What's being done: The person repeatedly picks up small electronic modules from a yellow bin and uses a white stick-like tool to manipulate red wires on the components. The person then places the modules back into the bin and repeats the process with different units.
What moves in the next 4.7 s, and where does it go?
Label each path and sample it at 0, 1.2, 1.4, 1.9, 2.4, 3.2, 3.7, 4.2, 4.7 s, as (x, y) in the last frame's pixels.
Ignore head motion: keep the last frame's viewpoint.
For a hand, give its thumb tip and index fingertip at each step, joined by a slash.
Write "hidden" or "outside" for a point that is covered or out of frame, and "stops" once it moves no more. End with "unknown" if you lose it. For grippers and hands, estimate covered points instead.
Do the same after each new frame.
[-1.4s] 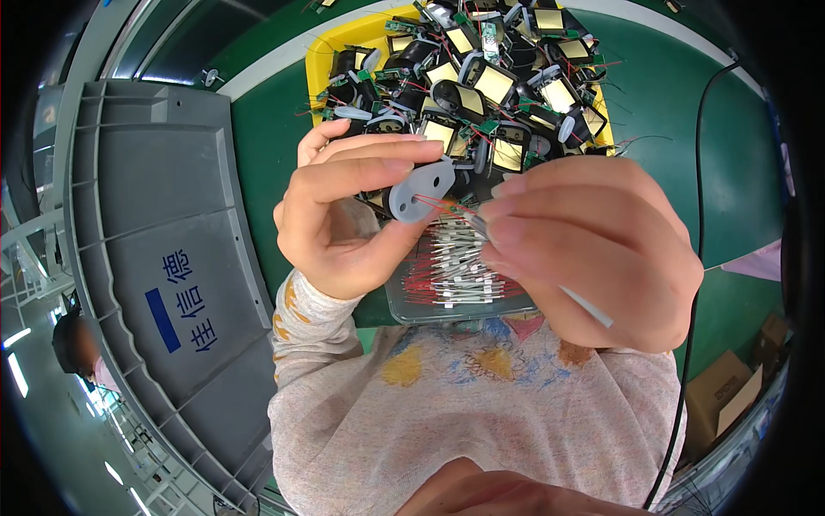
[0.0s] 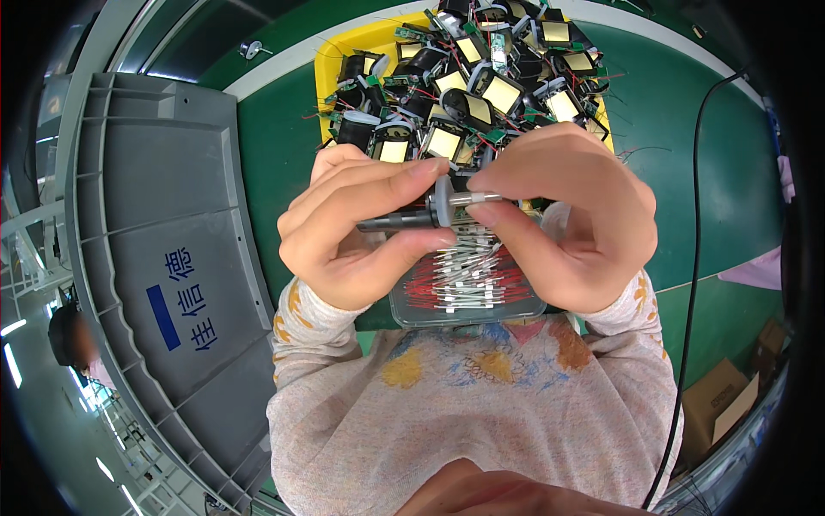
black module with gray oval cap: (425, 206) (434, 208) (401, 148) (373, 133) (300, 60) hidden hidden hidden hidden
white stick with red wires: (477, 197) (475, 206) (443, 116) (376, 62) (291, 15) hidden hidden hidden hidden
black module with gray oval cap: hidden hidden hidden hidden hidden hidden hidden (424, 151) (378, 142)
white stick with red wires: hidden hidden hidden hidden hidden hidden hidden (512, 282) (529, 145)
left hand: (454, 235)/(425, 171) (454, 230)/(436, 169) (408, 175)/(392, 108) (393, 160)/(354, 114) (289, 66)/(286, 49) (441, 68)/(412, 51) (403, 46)/outside (438, 207)/(403, 88) (403, 193)/(368, 94)
right hand: (497, 196)/(504, 181) (483, 211)/(505, 203) (488, 134)/(478, 54) (370, 122)/(379, 49) (497, 127)/(513, 8) (644, 206)/(644, 188) (518, 267)/(510, 253) (494, 296)/(494, 278) (559, 130)/(521, 116)

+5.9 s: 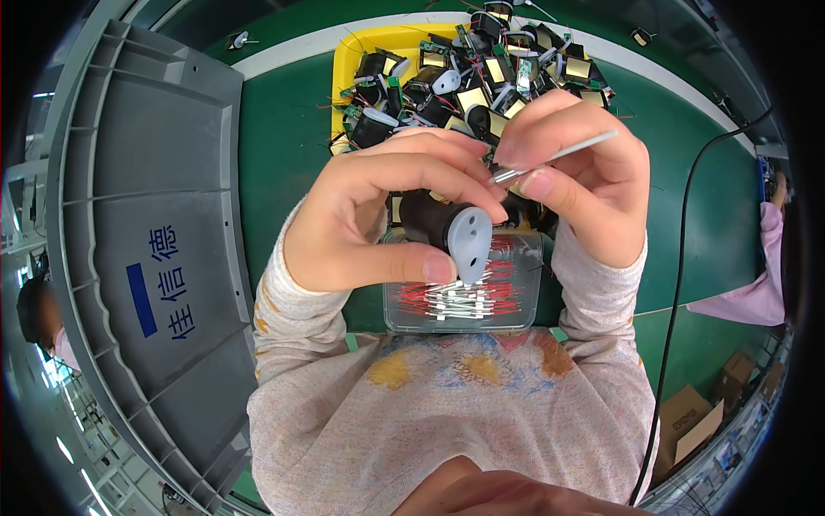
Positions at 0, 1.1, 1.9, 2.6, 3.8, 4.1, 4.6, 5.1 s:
black module with gray oval cap: (454, 235) (457, 202) (445, 195) (442, 198) (435, 189) stops
white stick with red wires: (528, 166) (558, 270) (535, 258) (535, 251) (518, 243) (515, 246) (518, 244) (522, 254)
left hand: (440, 297)/(482, 217) (465, 222)/(430, 171) (450, 209)/(420, 165) (449, 217)/(415, 166) (447, 207)/(409, 164) stops
right hand: (526, 187)/(525, 158) (532, 262)/(590, 265) (507, 256)/(576, 257) (502, 247)/(566, 251) (512, 252)/(551, 241) (493, 251)/(546, 234) (501, 250)/(554, 233) (493, 251)/(560, 239)

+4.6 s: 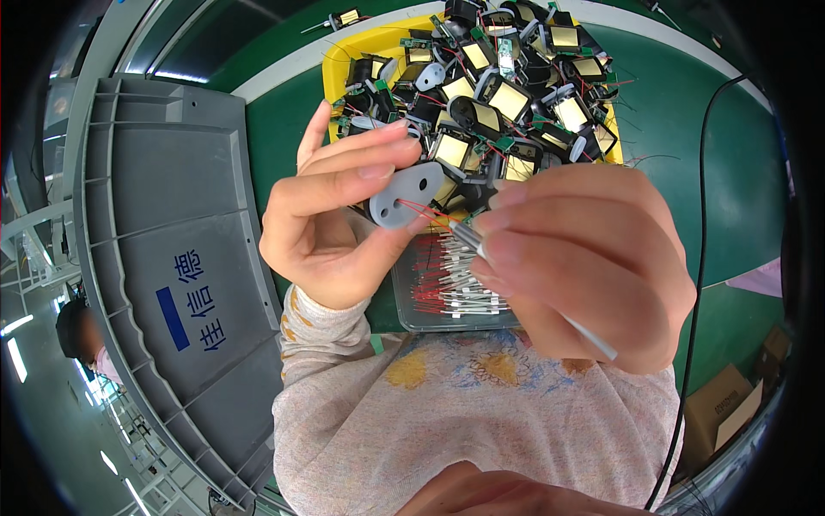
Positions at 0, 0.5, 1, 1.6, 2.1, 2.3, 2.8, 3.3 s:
white stick with red wires: (480, 246) (477, 259) (481, 256) (474, 260) (473, 263) (475, 266) (479, 254) (479, 257)
right hand: (473, 251)/(506, 234) (458, 255)/(503, 243) (473, 243)/(516, 240) (468, 254)/(509, 251) (460, 259)/(514, 262) (460, 261)/(516, 264) (466, 258)/(505, 248) (483, 258)/(506, 250)

